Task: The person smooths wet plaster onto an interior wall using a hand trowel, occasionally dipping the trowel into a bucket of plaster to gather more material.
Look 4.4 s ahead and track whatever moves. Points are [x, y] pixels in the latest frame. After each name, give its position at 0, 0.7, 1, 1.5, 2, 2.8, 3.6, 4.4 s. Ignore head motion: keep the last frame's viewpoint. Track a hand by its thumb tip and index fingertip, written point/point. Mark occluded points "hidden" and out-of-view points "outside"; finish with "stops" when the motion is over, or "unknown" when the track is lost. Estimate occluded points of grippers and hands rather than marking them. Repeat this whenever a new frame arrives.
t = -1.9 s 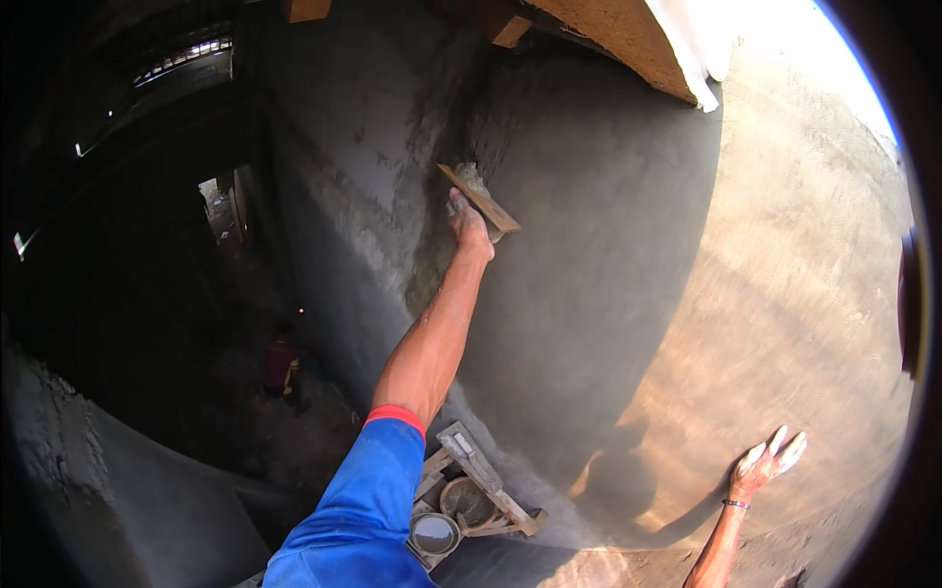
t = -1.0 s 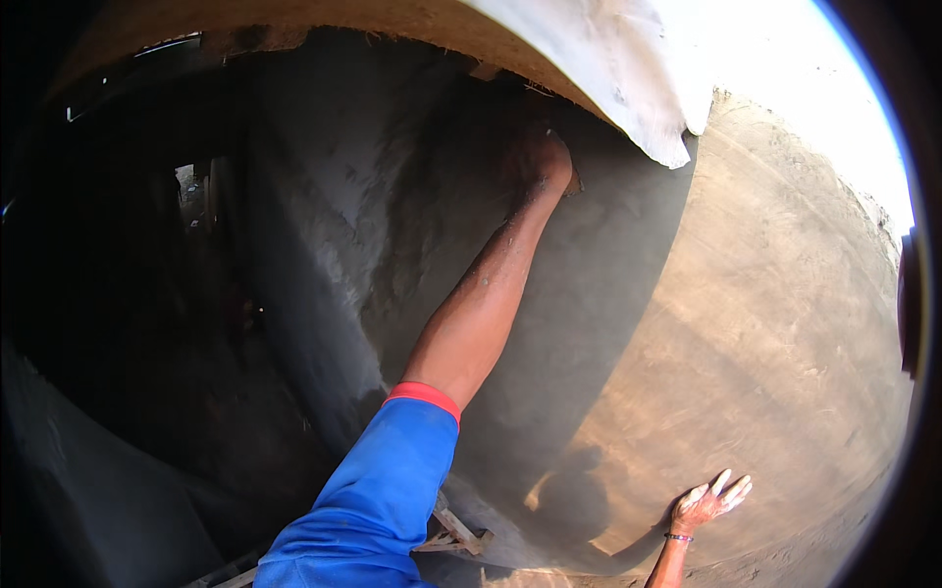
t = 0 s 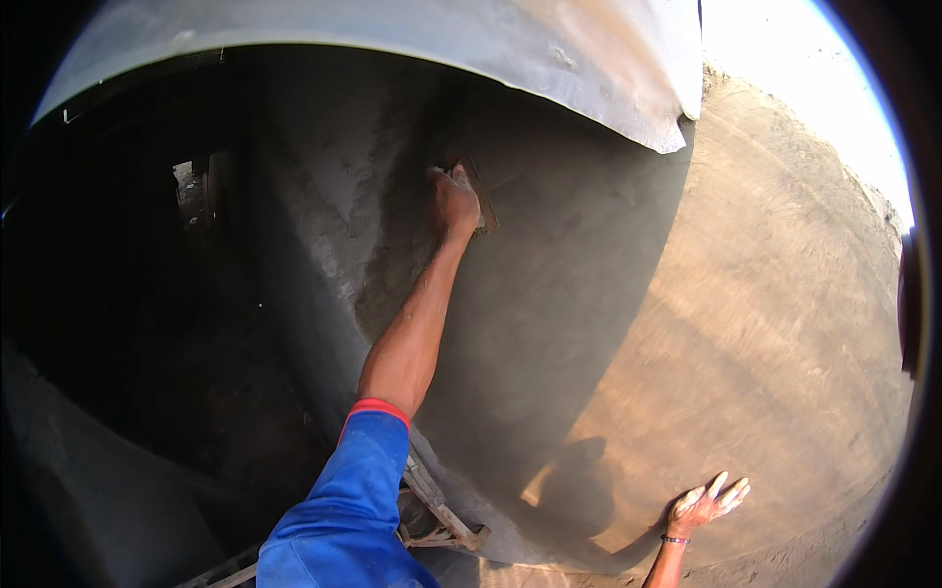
wooden plastering trowel: [475, 196] [624, 192] [643, 329] [460, 149] [521, 228] [566, 247] [561, 265] [567, 178]
left hand: [456, 165]/[440, 172] [630, 212]/[607, 190] [633, 342]/[626, 308] [461, 139]/[442, 131] [518, 233]/[505, 207] [565, 252]/[552, 221] [559, 274]/[545, 243] [566, 176]/[546, 153]

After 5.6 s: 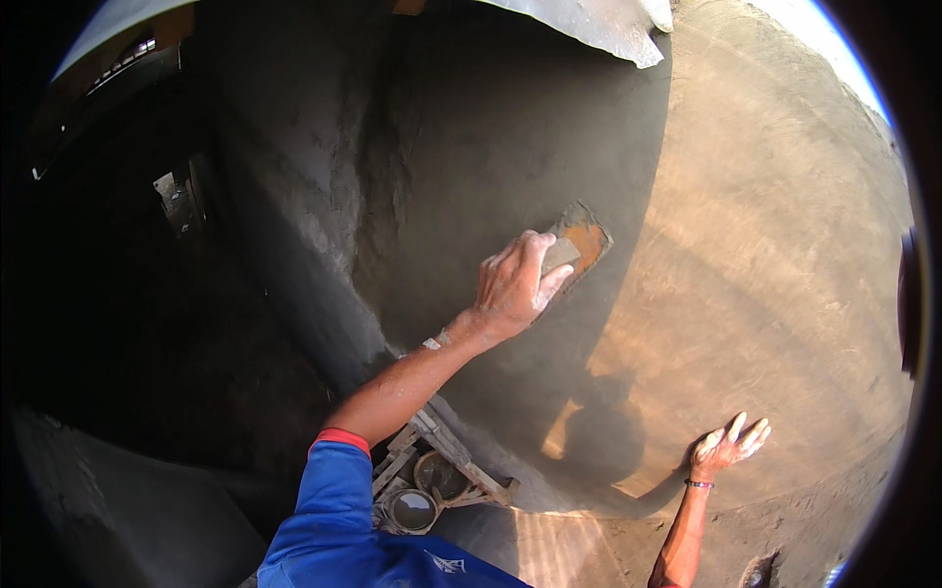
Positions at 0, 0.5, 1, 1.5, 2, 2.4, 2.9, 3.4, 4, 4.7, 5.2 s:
wooden plastering trowel: [565, 257] [589, 276] [556, 130] [414, 148] [544, 188] [599, 165] [508, 88] [594, 183] [486, 115] [528, 227] [508, 291]
left hand: [568, 268]/[553, 235] [582, 282]/[590, 246] [560, 136]/[550, 104] [410, 132]/[400, 120] [544, 199]/[540, 162] [594, 187]/[600, 152] [505, 60]/[495, 42] [598, 190]/[597, 154] [499, 107]/[487, 75] [534, 247]/[535, 211] [512, 287]/[509, 256]

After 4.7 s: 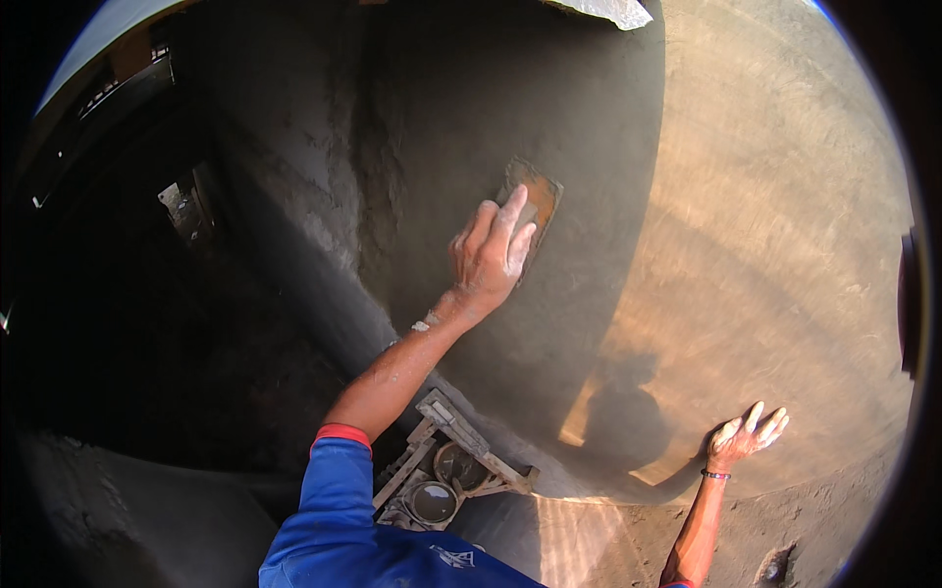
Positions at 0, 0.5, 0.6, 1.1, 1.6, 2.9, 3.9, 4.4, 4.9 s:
wooden plastering trowel: [525, 215] [511, 282] [481, 224] [512, 225] [526, 133] [522, 133] [524, 156] [512, 207] [520, 219]
left hand: [535, 235]/[531, 197] [515, 277]/[509, 246] [489, 221]/[474, 191] [519, 215]/[509, 186] [542, 138]/[529, 104] [533, 138]/[523, 108] [528, 153]/[518, 122] [517, 198]/[513, 164] [525, 214]/[528, 178]

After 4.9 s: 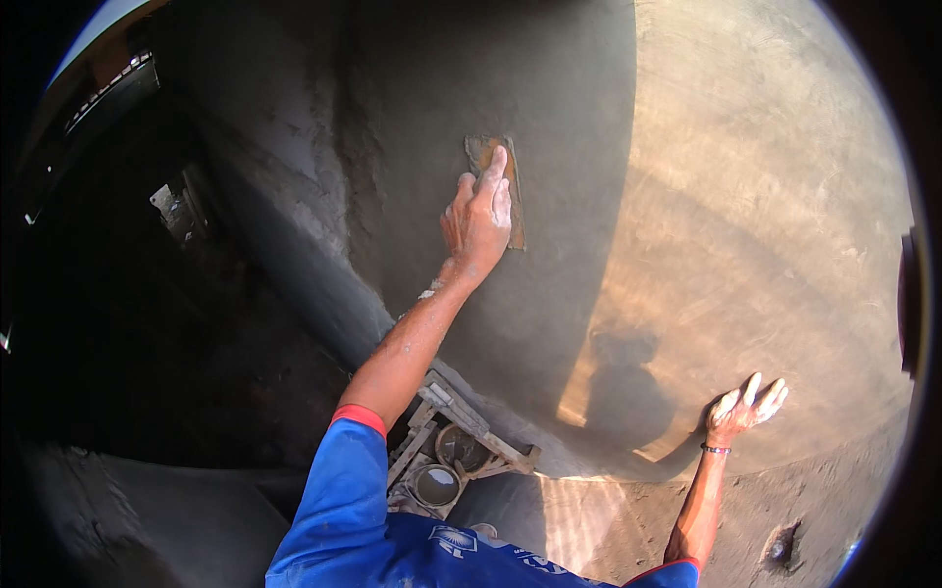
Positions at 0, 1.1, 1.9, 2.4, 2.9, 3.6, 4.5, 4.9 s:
wooden plastering trowel: [499, 191] [520, 193] [550, 134] [559, 91] [445, 99] [494, 202] [457, 207] [436, 50]
left hand: [504, 185]/[505, 149] [530, 191]/[537, 155] [564, 128]/[564, 92] [587, 111]/[593, 73] [444, 92]/[437, 64] [503, 201]/[510, 169] [451, 193]/[441, 170] [425, 20]/[414, 6]

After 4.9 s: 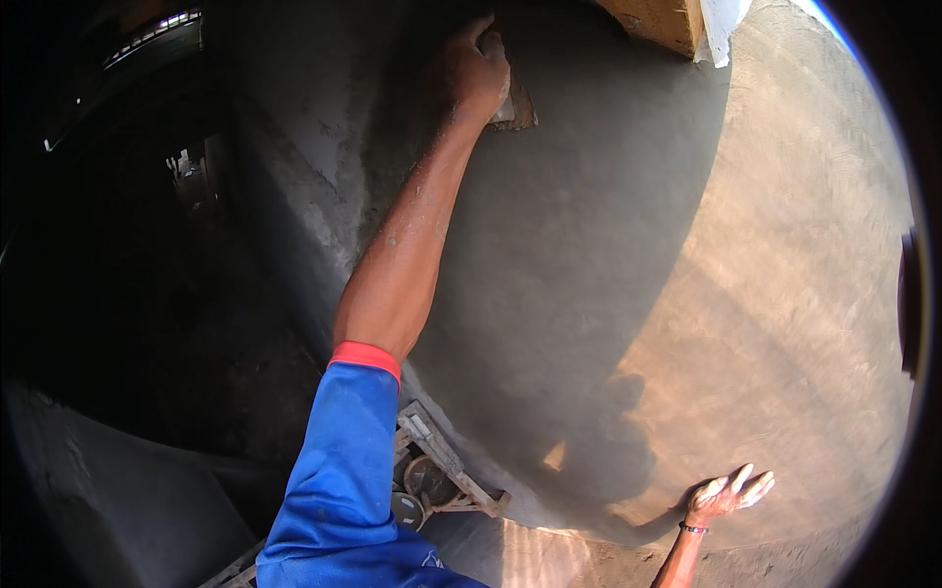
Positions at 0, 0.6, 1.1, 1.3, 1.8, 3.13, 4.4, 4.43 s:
wooden plastering trowel: [505, 84] [607, 183] [622, 189] [579, 125] [630, 179] [529, 234] [479, 240] [478, 254]
left hand: [502, 48]/[492, 30] [605, 176]/[615, 139] [632, 179]/[637, 141] [589, 106]/[582, 71] [650, 199]/[663, 155] [540, 230]/[553, 198] [480, 209]/[478, 179] [480, 231]/[480, 201]

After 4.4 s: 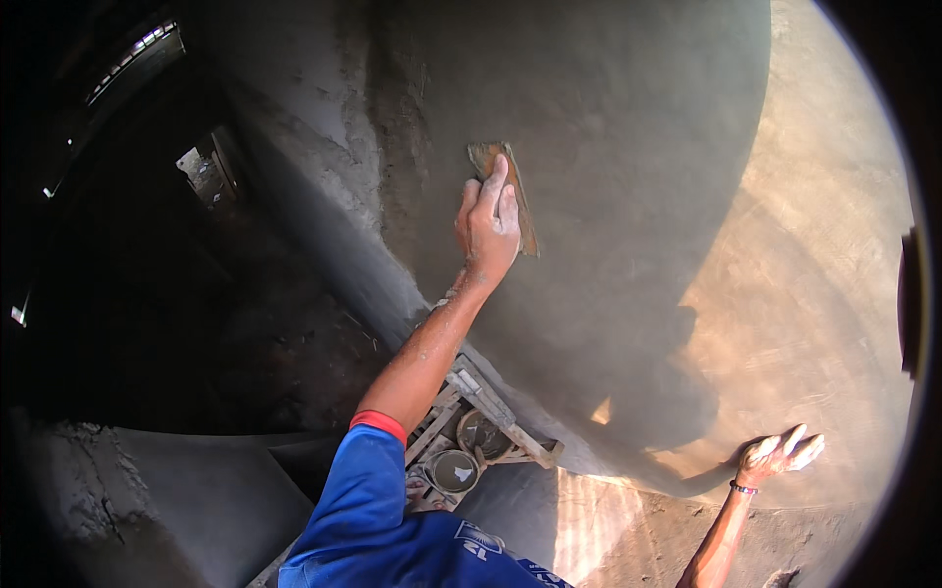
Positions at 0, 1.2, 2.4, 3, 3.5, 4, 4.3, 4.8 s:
wooden plastering trowel: [505, 197] [613, 219] [517, 228] [593, 161] [630, 109] [642, 55] [598, 121] [707, 157]
left hand: [504, 172]/[498, 139] [615, 234]/[616, 197] [506, 200]/[487, 178] [610, 139]/[606, 94] [662, 112]/[659, 63] [674, 63]/[668, 16] [613, 114]/[613, 69] [706, 185]/[728, 141]

